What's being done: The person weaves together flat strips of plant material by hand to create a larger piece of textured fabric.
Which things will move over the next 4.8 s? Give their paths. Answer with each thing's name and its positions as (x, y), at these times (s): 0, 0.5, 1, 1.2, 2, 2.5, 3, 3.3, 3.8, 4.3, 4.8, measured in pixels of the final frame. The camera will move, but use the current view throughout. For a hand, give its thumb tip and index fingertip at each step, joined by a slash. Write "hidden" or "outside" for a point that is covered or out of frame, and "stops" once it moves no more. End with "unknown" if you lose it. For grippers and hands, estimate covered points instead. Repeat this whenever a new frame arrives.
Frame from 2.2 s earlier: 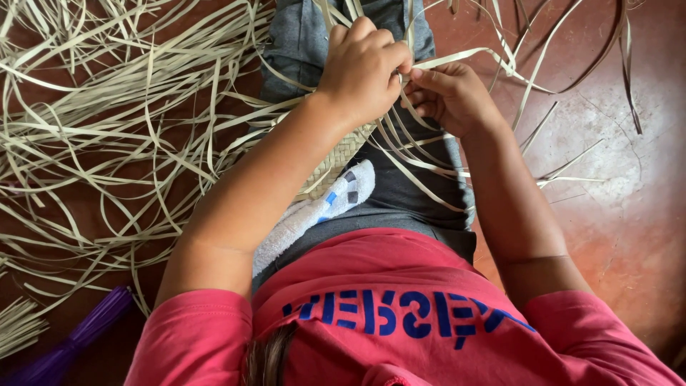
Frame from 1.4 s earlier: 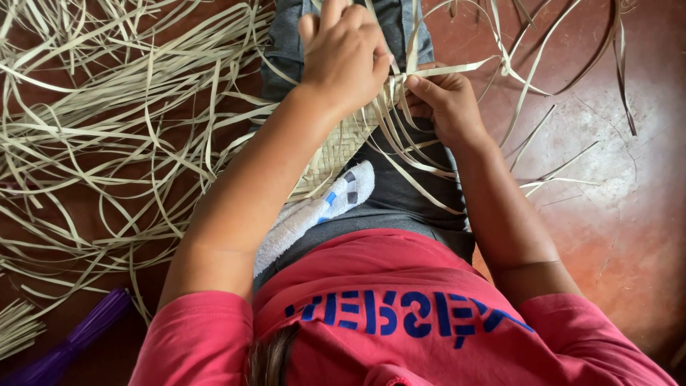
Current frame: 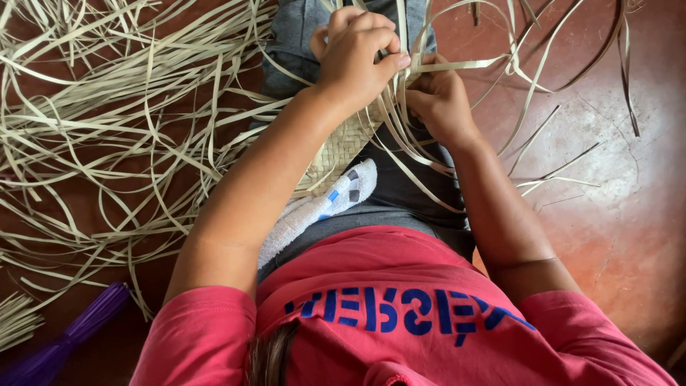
left hand: (405, 59)/(392, 61) (380, 71)/(388, 61) (381, 60)/(392, 67) (380, 63)/(391, 67) (380, 59)/(391, 58) (400, 69)/(391, 73) (402, 81)/(403, 20) (400, 79)/(400, 47) (415, 67)/(399, 75) (411, 61)/(396, 64) (406, 72)/(398, 75)
right hand: (401, 93)/(410, 73) (403, 76)/(405, 93) (398, 76)/(399, 79) (397, 77)/(400, 77) (396, 80)/(398, 77) (412, 84)/(409, 82) (408, 85)/(405, 72) (414, 80)/(416, 70) stops

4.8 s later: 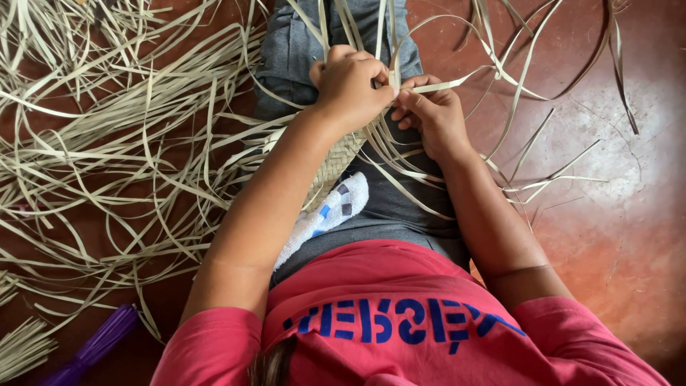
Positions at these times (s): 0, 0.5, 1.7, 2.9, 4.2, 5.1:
left hand: (392, 90)/(385, 93) (388, 87)/(392, 91) (398, 91)/(388, 91) (395, 90)/(388, 98) (403, 96)/(388, 107) (397, 108)/(379, 121)
right hand: (401, 93)/(403, 91) (402, 93)/(406, 87) (401, 92)/(404, 90) (404, 93)/(407, 90) (403, 99)/(411, 97) (410, 108)/(408, 105)

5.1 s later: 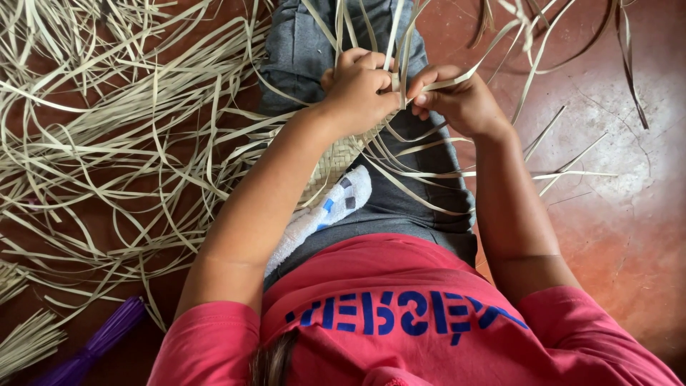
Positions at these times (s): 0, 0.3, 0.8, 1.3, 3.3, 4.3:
woven palm mat piece: (343, 152) (343, 151) (344, 155) (350, 150) (337, 149) (335, 133)
left hand: (400, 99)/(382, 112) (406, 110)/(383, 112) (405, 98)/(392, 98) (397, 83)/(404, 95) (409, 92)/(399, 106) (431, 106)/(420, 86)
right hand: (413, 98)/(411, 96) (406, 94)/(409, 85) (408, 97)/(397, 76) unknown

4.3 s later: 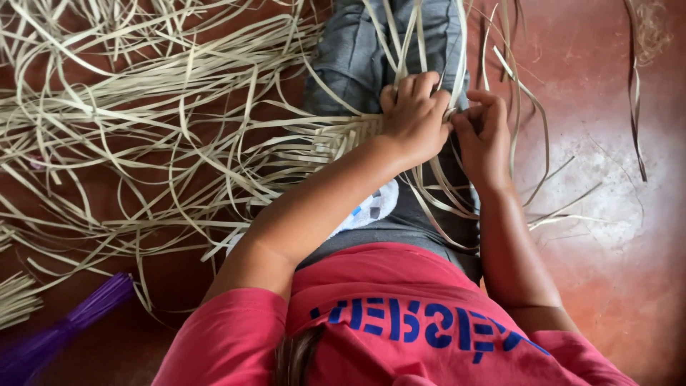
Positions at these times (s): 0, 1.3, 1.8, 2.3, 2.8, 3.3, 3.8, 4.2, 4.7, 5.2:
woven palm mat piece: (359, 139) (423, 173) stops
pair of pale palm strips: hidden (294, 82) (286, 56) (274, 7) outside outside outside outside (490, 7) (513, 13)
left hand: (449, 128)/(441, 108) (277, 80)/(285, 77) (282, 68)/(281, 65) (282, 28)/(279, 36) (248, 13)/(253, 36) (409, 63)/(404, 86) outside outside (465, 41)/(450, 54) (368, 103)/(381, 99)
right hand: (457, 117)/(469, 98) (317, 82)/(317, 97) (310, 55)/(309, 45) outside outside outside (454, 16)/(430, 11) (472, 16)/(442, 11) outside outside

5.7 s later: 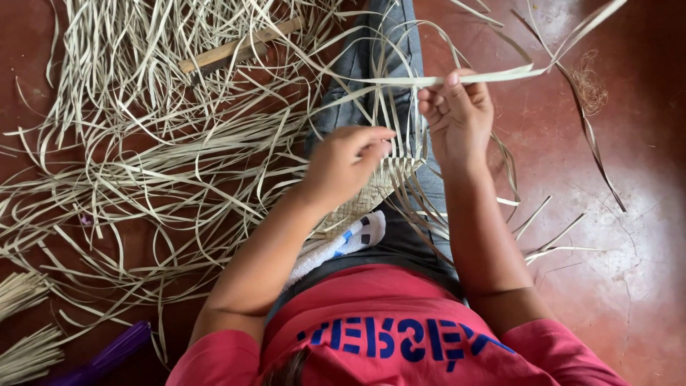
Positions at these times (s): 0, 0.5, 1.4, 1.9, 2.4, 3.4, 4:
pair of pale palm strips: (439, 80) (422, 84) (417, 93) (415, 99) (405, 125) (396, 175) hidden
left hand: (387, 145)/(396, 133) (320, 86)/(328, 92) (250, 88)/(266, 93) (223, 121)/(215, 125) (271, 108)/(277, 104) (258, 121)/(267, 125) (280, 156)/(289, 148)
right hand: (449, 77)/(446, 79) (470, 82)/(462, 77) (532, 63)/(525, 58) (510, 88)/(502, 92) (406, 165)/(408, 117) (301, 111)/(308, 112) (323, 141)/(305, 126)

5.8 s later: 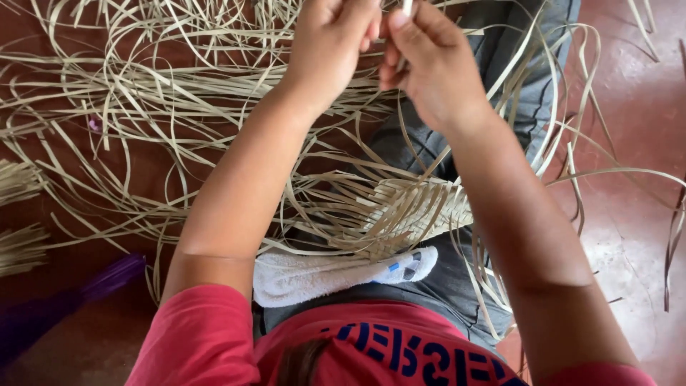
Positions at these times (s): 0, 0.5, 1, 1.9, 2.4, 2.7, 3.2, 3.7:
long pale palm strip: (405, 13) (457, 25) (483, 92) (388, 87) (341, 145) (344, 175) (377, 151) (364, 89)
short palm strip offcut: hidden hidden hidden (604, 165) (532, 163) (584, 180) (602, 147) (602, 147)
left hand: outside/(371, 39) (462, 41)/(499, 61) outside (390, 65)/(406, 70) (332, 96)/(369, 123) (331, 97)/(365, 125) (379, 147)/(395, 144) (339, 52)/(364, 56)
right hand: (395, 18)/(383, 34) (543, 20)/(470, 76) (671, 176)/(654, 153) (538, 213)/(527, 203) (512, 184)/(531, 172) (549, 186)/(560, 186) (536, 179)/(534, 167) (424, 16)/(405, 27)

